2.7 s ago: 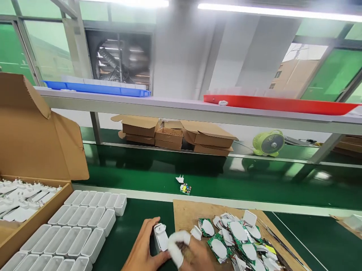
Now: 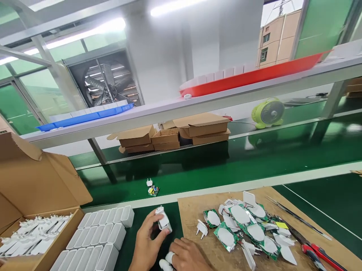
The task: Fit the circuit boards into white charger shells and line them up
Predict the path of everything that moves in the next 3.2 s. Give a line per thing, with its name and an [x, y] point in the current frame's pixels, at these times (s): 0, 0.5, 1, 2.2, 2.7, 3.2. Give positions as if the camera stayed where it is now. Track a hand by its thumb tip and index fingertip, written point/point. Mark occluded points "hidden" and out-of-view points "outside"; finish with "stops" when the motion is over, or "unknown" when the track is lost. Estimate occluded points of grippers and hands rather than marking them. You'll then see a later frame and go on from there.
white charger with plug cap: [163, 221] [175, 212] [175, 212] [170, 209] [170, 211] [169, 213]
circuit board with wired plug: [153, 190] [150, 189] [157, 205] [166, 258] stops
left hand: [168, 227]/[164, 217] [158, 190]/[154, 184] [155, 208]/[151, 196] [160, 217]/[162, 203] [165, 220]/[170, 211] [170, 223]/[171, 212]

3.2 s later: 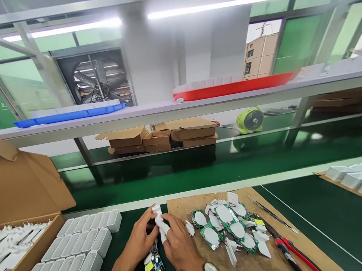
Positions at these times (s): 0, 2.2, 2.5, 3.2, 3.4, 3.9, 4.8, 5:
circuit board with wired plug: [153, 261] hidden [158, 250] [157, 231] [158, 232] [153, 241] stops
white charger shell: hidden [138, 218] [136, 221] [143, 235] [147, 237] [146, 244] stops
left hand: [158, 224]/[160, 213] [148, 237]/[138, 211] [142, 234]/[138, 222] [144, 251]/[137, 218] [147, 252]/[141, 220] [150, 252]/[147, 222] stops

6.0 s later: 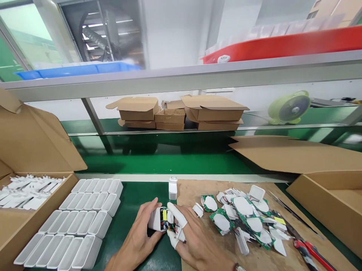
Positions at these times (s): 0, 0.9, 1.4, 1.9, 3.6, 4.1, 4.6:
left hand: [158, 226]/[157, 199] [159, 228]/[159, 201] [164, 233]/[161, 202] [151, 211]/[152, 190] [120, 190]/[136, 181] [138, 200]/[147, 191] [141, 203]/[144, 201]
right hand: [183, 236]/[167, 208] [185, 239]/[168, 214] [171, 243]/[166, 205] unknown

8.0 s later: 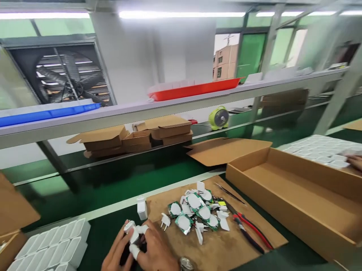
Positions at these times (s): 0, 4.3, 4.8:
white charger shell: [133, 233] [131, 205] [131, 205]

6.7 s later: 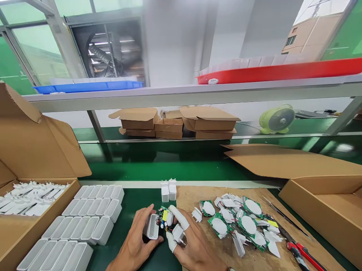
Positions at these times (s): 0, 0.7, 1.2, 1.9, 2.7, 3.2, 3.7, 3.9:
white charger shell: [152, 226] [152, 227] [153, 227] [158, 228] [156, 225] [158, 225] [159, 224] [158, 222]
circuit board with wired plug: [165, 218] [160, 227] [159, 226] [159, 226] hidden hidden hidden hidden
left hand: [156, 234]/[153, 205] [152, 232]/[153, 207] [154, 231]/[154, 207] [157, 237]/[158, 208] [152, 211]/[150, 215] [154, 208]/[156, 215] [150, 211]/[152, 207] [155, 211]/[157, 209]
right hand: [178, 234]/[171, 207] [174, 251]/[163, 213] [172, 246]/[163, 213] [163, 245]/[161, 214] [171, 237]/[156, 227] [172, 238]/[153, 228] [171, 238]/[156, 228] [172, 238]/[160, 227]

